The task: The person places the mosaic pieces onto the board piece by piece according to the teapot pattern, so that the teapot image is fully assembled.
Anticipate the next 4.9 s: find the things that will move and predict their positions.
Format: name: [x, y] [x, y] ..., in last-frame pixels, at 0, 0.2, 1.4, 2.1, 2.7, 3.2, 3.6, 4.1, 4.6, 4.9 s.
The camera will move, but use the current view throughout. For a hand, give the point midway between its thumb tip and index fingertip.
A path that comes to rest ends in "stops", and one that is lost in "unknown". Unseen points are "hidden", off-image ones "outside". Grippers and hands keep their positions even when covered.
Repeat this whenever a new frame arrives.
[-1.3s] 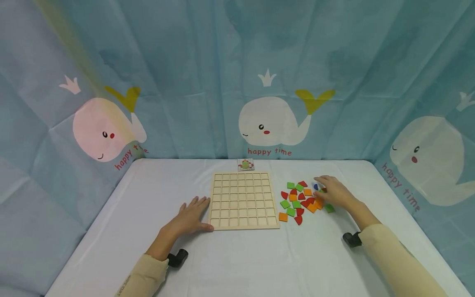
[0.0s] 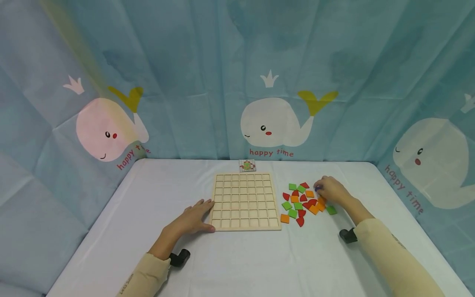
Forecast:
blue semicircle mosaic piece: [317, 188] [317, 188] [312, 183] [294, 171] [270, 169] [246, 175] [243, 176] stops
right hand: [313, 192] [313, 192] [308, 186] [290, 174] [266, 170] [241, 176] [237, 178] [237, 177] [253, 175] [265, 173]

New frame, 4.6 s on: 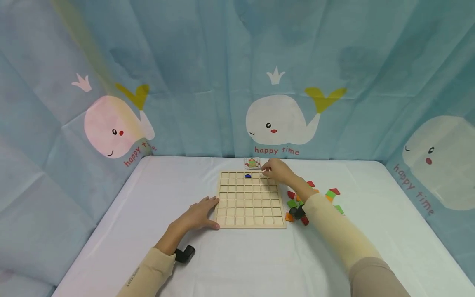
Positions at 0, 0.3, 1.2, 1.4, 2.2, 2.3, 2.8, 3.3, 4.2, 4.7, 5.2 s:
right hand: [258, 173] [270, 171] [295, 166] [298, 167] [309, 174] [310, 175] [306, 181] [306, 185] stops

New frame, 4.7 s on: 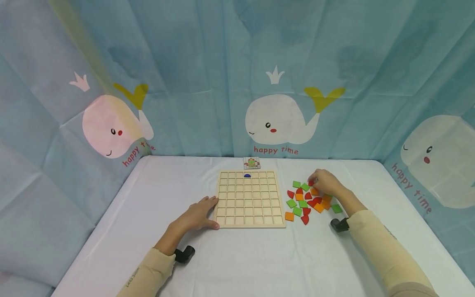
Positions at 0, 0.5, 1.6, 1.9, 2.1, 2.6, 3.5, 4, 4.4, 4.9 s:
red quarter-circle mosaic piece: [312, 183] [312, 182] [303, 176] [296, 174] [290, 173] [270, 172] [242, 177] [239, 180] stops
right hand: [307, 187] [308, 186] [299, 179] [292, 176] [285, 175] [264, 173] [237, 179] [233, 183] stops

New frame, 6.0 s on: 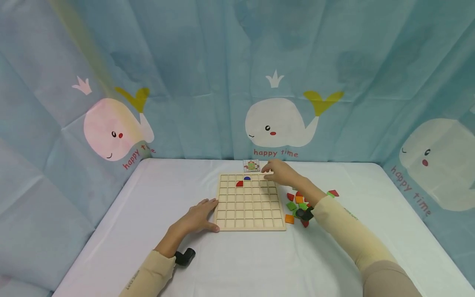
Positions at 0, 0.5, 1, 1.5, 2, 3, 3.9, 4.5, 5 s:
orange square mosaic piece: [314, 194] [314, 194] [314, 194] [314, 194] [314, 195] [314, 194] [312, 192] [303, 188] [295, 182]
right hand: [258, 176] [279, 175] [297, 179] [306, 188] [308, 196] [308, 197] [306, 194] [297, 188] [288, 184]

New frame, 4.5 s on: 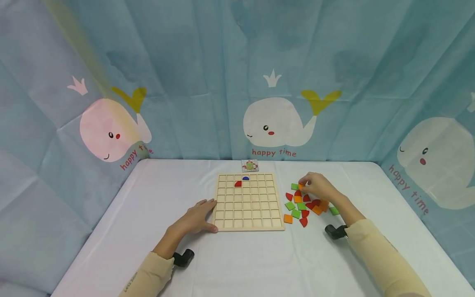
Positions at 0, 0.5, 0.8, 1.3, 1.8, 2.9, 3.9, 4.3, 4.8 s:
orange square mosaic piece: [301, 187] [293, 182] [286, 181] [272, 180] [263, 179] [247, 182] stops
right hand: [295, 188] [287, 183] [279, 182] [266, 180] [256, 180] [240, 184] [239, 184] [245, 183] [266, 182]

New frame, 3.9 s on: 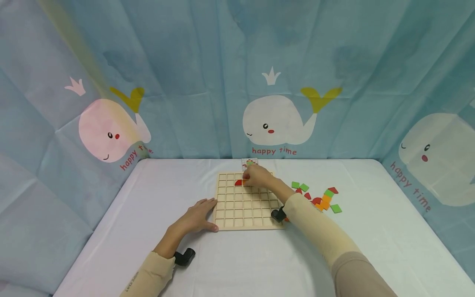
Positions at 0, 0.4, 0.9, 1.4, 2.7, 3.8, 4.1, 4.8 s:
right hand: [239, 183] [245, 182] [266, 181] [280, 183] [331, 190] stops

